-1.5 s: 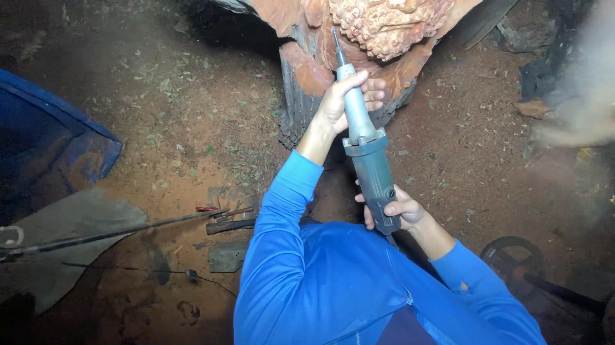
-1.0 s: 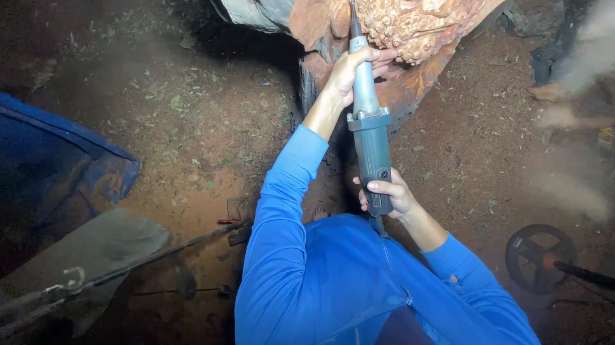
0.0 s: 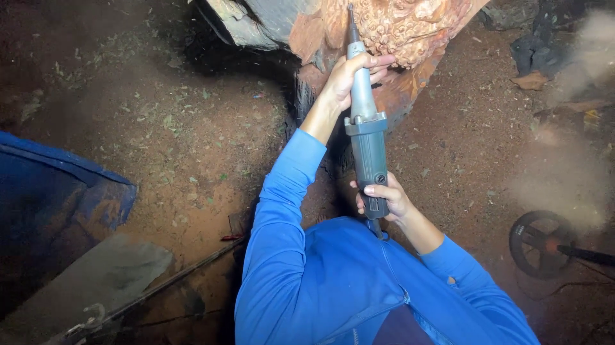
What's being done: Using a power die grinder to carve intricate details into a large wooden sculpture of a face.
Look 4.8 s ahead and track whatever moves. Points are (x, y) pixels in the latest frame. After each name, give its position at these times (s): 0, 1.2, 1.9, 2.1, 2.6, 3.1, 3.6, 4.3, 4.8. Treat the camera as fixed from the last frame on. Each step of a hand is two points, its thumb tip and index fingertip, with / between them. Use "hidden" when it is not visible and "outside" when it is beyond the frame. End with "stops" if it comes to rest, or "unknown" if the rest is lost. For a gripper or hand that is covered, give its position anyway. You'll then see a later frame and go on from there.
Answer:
teal and silver die grinder: (366, 127) (363, 125) (367, 128) (404, 133) (486, 95) (482, 90) (484, 93) (487, 97) (492, 97)
left hand: (375, 62)/(372, 66) (375, 61)/(371, 65) (376, 61)/(378, 61) (403, 57)/(413, 51) outside outside (467, 1)/outside (468, 6)/outside (475, 2)/(474, 8)
right hand: (366, 190)/(358, 176) (360, 188)/(353, 173) (371, 190)/(363, 170) (424, 207)/(437, 154) (505, 193)/(539, 136) (505, 189)/(536, 127) (512, 192)/(540, 131) (514, 195)/(543, 137) (519, 197)/(549, 138)

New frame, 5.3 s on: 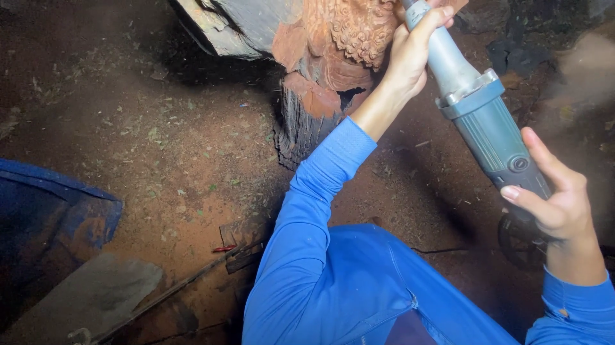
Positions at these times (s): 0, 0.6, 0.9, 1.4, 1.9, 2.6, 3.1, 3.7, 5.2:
teal and silver die grinder: (473, 99) (474, 97) (476, 98) (460, 150) (435, 177) (425, 170) (416, 116) (387, 115) (379, 120)
left hand: (448, 13)/(447, 5) (449, 10)/outside (454, 10)/(450, 6) (460, 77)/(481, 52) (447, 122)/(451, 112) (431, 107)/(431, 107) (416, 38)/(418, 22) (381, 49)/(394, 44) (370, 59)/(382, 61)
right hand: (509, 191)/(530, 136) (512, 190)/(533, 135) (509, 191)/(532, 134) (475, 219)/(499, 176) (461, 235)/(462, 193) (452, 232)/(455, 188) (439, 200)/(457, 149) (413, 190)/(426, 144) (405, 188)/(416, 145)

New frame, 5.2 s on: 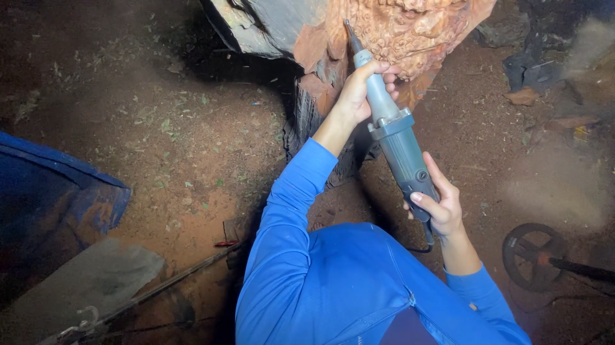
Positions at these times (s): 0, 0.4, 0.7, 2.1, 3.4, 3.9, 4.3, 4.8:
teal and silver die grinder: (392, 127) (392, 125) (395, 127) (398, 119) (405, 121) (411, 121) stops
left hand: (388, 66)/(399, 69) (385, 66)/(400, 68) (384, 69)/(399, 67) (383, 60)/(385, 62) (385, 63)/(393, 61) (387, 63)/(384, 68) (387, 66)/(392, 59) (387, 73)/(394, 68)
right hand: (414, 196)/(427, 153) (416, 193)/(429, 150) (421, 194)/(433, 150) (428, 188)/(439, 143) (441, 188)/(447, 142) (451, 185)/(454, 139) (455, 184)/(457, 138) (451, 189)/(455, 146)

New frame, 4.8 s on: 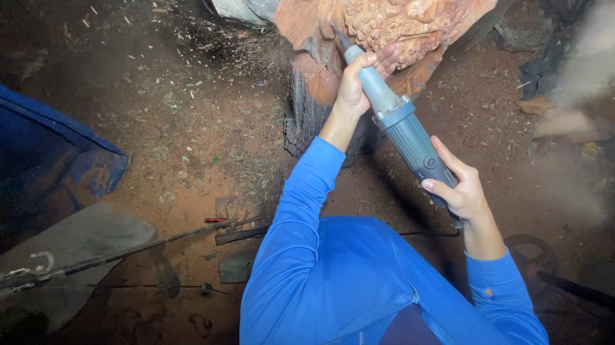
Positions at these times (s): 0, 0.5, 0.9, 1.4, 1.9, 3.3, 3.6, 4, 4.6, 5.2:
teal and silver die grinder: (395, 115) (376, 132) (372, 128) (373, 127) (376, 139) (397, 105) (393, 105) (400, 105) (407, 102) (409, 110)
left hand: (376, 58)/(384, 54) (373, 71)/(372, 60) (369, 68)/(373, 61) (368, 71)/(372, 62) (366, 76)/(366, 67) (373, 52)/(372, 58) (371, 56)/(369, 63) (374, 55)/(373, 64) (377, 52)/(377, 60) (382, 51)/(385, 52)
right hand: (426, 184)/(436, 141) (387, 195)/(406, 158) (384, 191)/(403, 153) (387, 194)/(404, 156) (394, 201)/(406, 164) (435, 196)/(444, 142) (430, 196)/(437, 145) (443, 194)/(448, 144) (460, 188)/(461, 136) (456, 189)/(456, 140)

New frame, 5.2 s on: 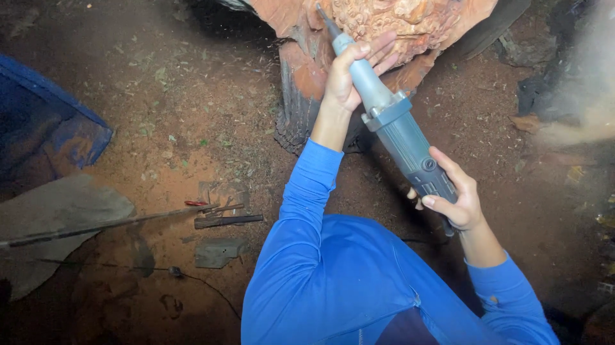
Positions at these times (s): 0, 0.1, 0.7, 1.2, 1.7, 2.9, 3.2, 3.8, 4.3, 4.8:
teal and silver die grinder: (388, 114) (386, 124) (379, 113) (383, 116) (381, 113) (382, 116) (362, 133) (356, 108) stops
left hand: (368, 49)/(371, 50) (371, 53)/(387, 45) (363, 53)/(361, 58) (364, 56)/(362, 63) (362, 54)/(361, 59) (366, 58)/(363, 66) (363, 59)/(361, 68) (361, 41)/(350, 45) stops
right hand: (425, 200)/(432, 150) (419, 202)/(427, 154) (410, 186)/(419, 143) (415, 187)/(423, 144) (414, 185)/(421, 142) (408, 196)/(419, 152) (373, 207)/(390, 171) (366, 184)/(384, 146) stops

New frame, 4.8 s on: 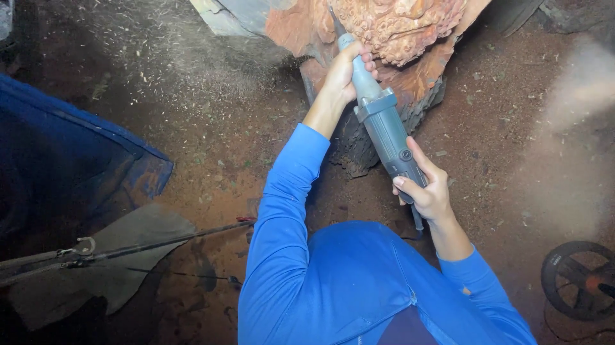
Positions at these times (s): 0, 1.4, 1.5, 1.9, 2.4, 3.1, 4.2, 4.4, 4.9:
teal and silver die grinder: (376, 107) (383, 108) (384, 108) (385, 112) (403, 162) (471, 200) (387, 126) (387, 114) (385, 109)
left hand: (370, 49)/(362, 51) (368, 53)/(361, 55) (368, 54)/(361, 57) (368, 56)/(364, 57) (389, 113)/(398, 102) (462, 156)/(461, 148) (375, 61)/(378, 57) (370, 66)/(376, 58) (362, 57)/(375, 52)
right hand: (397, 179)/(411, 137) (412, 178)/(418, 137) (414, 178)/(419, 137) (416, 180)/(422, 140) (433, 216)/(435, 177) (506, 244)/(483, 229) (408, 193)/(421, 151) (407, 180)/(423, 137) (407, 173)/(422, 130)

